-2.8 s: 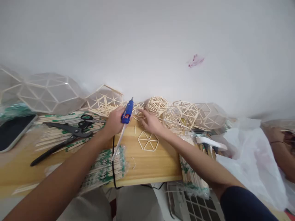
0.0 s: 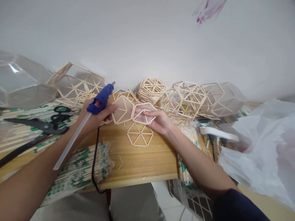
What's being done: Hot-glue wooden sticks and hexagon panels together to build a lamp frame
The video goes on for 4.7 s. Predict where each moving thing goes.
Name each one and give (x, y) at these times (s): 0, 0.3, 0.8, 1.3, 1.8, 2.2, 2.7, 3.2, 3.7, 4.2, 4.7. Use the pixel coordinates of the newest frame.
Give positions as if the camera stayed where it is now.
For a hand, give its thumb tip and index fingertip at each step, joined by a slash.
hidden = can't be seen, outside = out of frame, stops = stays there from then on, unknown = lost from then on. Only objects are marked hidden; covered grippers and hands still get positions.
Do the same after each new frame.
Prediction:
blue hot glue gun: (101, 99) (101, 99) (101, 100) (97, 99) (108, 105) (115, 111) (111, 105) (112, 108) (105, 109) (109, 111) (109, 112)
joined pair of translucent hexagon panels: (133, 112) (133, 112) (131, 113) (130, 112) (134, 114) (137, 116) (134, 119) (131, 117) (137, 109) (138, 110) (139, 111)
left hand: (120, 106)/(109, 112) (118, 106)/(107, 114) (120, 106)/(109, 114) (116, 101)/(106, 113) (126, 112)/(117, 113) (130, 118)/(129, 116) (127, 114)/(115, 118) (127, 116)/(110, 118) (116, 110)/(116, 121) (120, 114)/(116, 126) (122, 118)/(117, 127)
right hand: (140, 112)/(137, 107) (141, 112)/(137, 106) (138, 115)/(134, 107) (138, 114)/(134, 108) (136, 115)/(133, 108) (140, 110)/(136, 111) (132, 118)/(131, 112) (127, 121)/(132, 116) (136, 113)/(140, 107) (137, 114)/(141, 108) (134, 115)/(139, 110)

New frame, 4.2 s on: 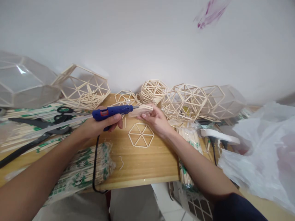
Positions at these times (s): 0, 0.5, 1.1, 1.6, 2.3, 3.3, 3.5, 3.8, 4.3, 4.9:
blue hot glue gun: (111, 112) (112, 113) (112, 111) (112, 110) stops
left hand: (122, 115)/(118, 127) (124, 119)/(119, 127) (123, 112)/(118, 125) (122, 110)/(117, 124) (124, 109)/(115, 126) (120, 107)/(111, 124) (120, 107)/(110, 123) (122, 107)/(111, 122) (123, 108)/(111, 122) (124, 111)/(113, 122)
right hand: (139, 115)/(142, 109) (135, 117)/(141, 111) (134, 114)/(141, 112) (135, 113)/(141, 112) (136, 113)/(141, 112) (140, 110)/(145, 110) (142, 110)/(146, 110) (142, 109)/(145, 110) (141, 110)/(145, 110) (136, 113)/(144, 114)

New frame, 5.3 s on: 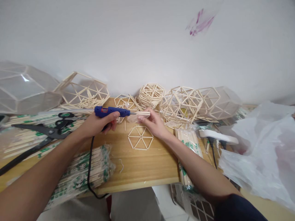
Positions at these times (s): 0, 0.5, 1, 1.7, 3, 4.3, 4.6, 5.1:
joined pair of translucent hexagon panels: (139, 117) (139, 116) (139, 116) (139, 116) (139, 116) (128, 128) (129, 127) (130, 124)
left hand: (124, 115)/(113, 126) (120, 112)/(110, 125) (122, 114)/(112, 126) (124, 116)/(113, 127) (121, 117)/(109, 128) (134, 128)/(126, 123) (132, 127)/(122, 122) (132, 124)/(120, 121)
right hand: (135, 118)/(143, 118) (137, 115)/(143, 116) (135, 117)/(143, 117) (135, 117)/(143, 117) (135, 117)/(143, 117) (126, 135)/(133, 122) (125, 134)/(132, 122) (128, 130)/(132, 118)

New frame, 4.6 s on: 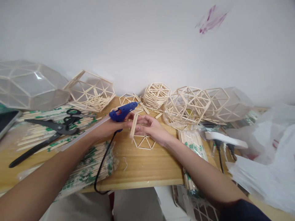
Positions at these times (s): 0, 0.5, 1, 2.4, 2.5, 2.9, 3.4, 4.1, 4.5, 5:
blue hot glue gun: (123, 112) (121, 111) (113, 104) (120, 109) (120, 110) (121, 111) (121, 111) (120, 113) (120, 118) (124, 123)
joined pair of translucent hexagon panels: (134, 126) (135, 123) (139, 116) (141, 124) (140, 129) (141, 135) stops
left hand: (137, 126)/(127, 120) (138, 122)/(125, 120) (131, 113)/(116, 112) (132, 112)/(119, 116) (132, 112)/(118, 116) (129, 114)/(118, 117) (131, 115)/(117, 118) (129, 116)/(120, 118) (129, 123)/(117, 128) (132, 129)/(122, 130)
right hand: (130, 133)/(136, 121) (133, 129)/(137, 117) (141, 117)/(147, 114) (145, 128)/(139, 128) (143, 134)/(138, 134) (139, 136)/(139, 133) (140, 127)/(139, 127) (143, 126)/(142, 128) (145, 127)/(141, 127) (145, 126)/(140, 127)

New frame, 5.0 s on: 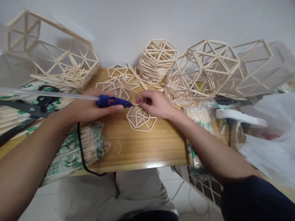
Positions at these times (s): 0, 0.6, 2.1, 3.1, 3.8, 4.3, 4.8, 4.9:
blue hot glue gun: (113, 102) (115, 102) (108, 102) (113, 108) (115, 110) (105, 94) (109, 96) (110, 98)
joined pair of translucent hexagon panels: (137, 116) (138, 115) (138, 115) (138, 115) (138, 114) (137, 109) (133, 98) (133, 98)
left hand: (123, 108)/(113, 111) (127, 109)/(119, 109) (120, 114)/(108, 114) (122, 122)/(109, 118) (125, 122)/(114, 117) (119, 102)/(109, 100) (121, 104)/(111, 104) (123, 106)/(113, 106)
right hand: (141, 105)/(135, 106) (141, 103)/(135, 105) (141, 104)/(135, 104) (141, 104)/(135, 104) (140, 104)/(135, 105) (141, 97)/(136, 100) (139, 99)/(136, 88) (139, 101)/(134, 88)

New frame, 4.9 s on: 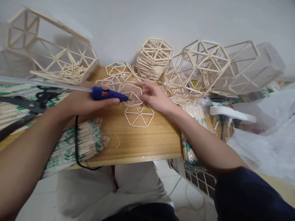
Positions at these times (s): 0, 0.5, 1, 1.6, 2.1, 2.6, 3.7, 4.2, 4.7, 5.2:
blue hot glue gun: (109, 95) (108, 92) (103, 90) (111, 99) (110, 99) (111, 103) (109, 103) (109, 102) (108, 99) (110, 99)
joined pair of translucent hexagon panels: (130, 95) (131, 92) (132, 99) (131, 104) stops
left hand: (121, 103)/(112, 102) (119, 99)/(112, 98) (118, 97)/(112, 96) (122, 108)/(111, 106) (123, 110)/(113, 107) (123, 114)/(116, 113) (121, 113)/(113, 112) (120, 114)/(112, 112) (119, 107)/(113, 108) (120, 110)/(116, 107)
right hand: (136, 98)/(132, 86) (138, 98)/(134, 89) (132, 97)/(133, 91) (133, 102)/(137, 100) (131, 105)/(136, 100) (128, 106)/(136, 100) (132, 106)/(136, 100) (132, 105)/(136, 101) (132, 104)/(136, 101) (134, 101)/(136, 101)

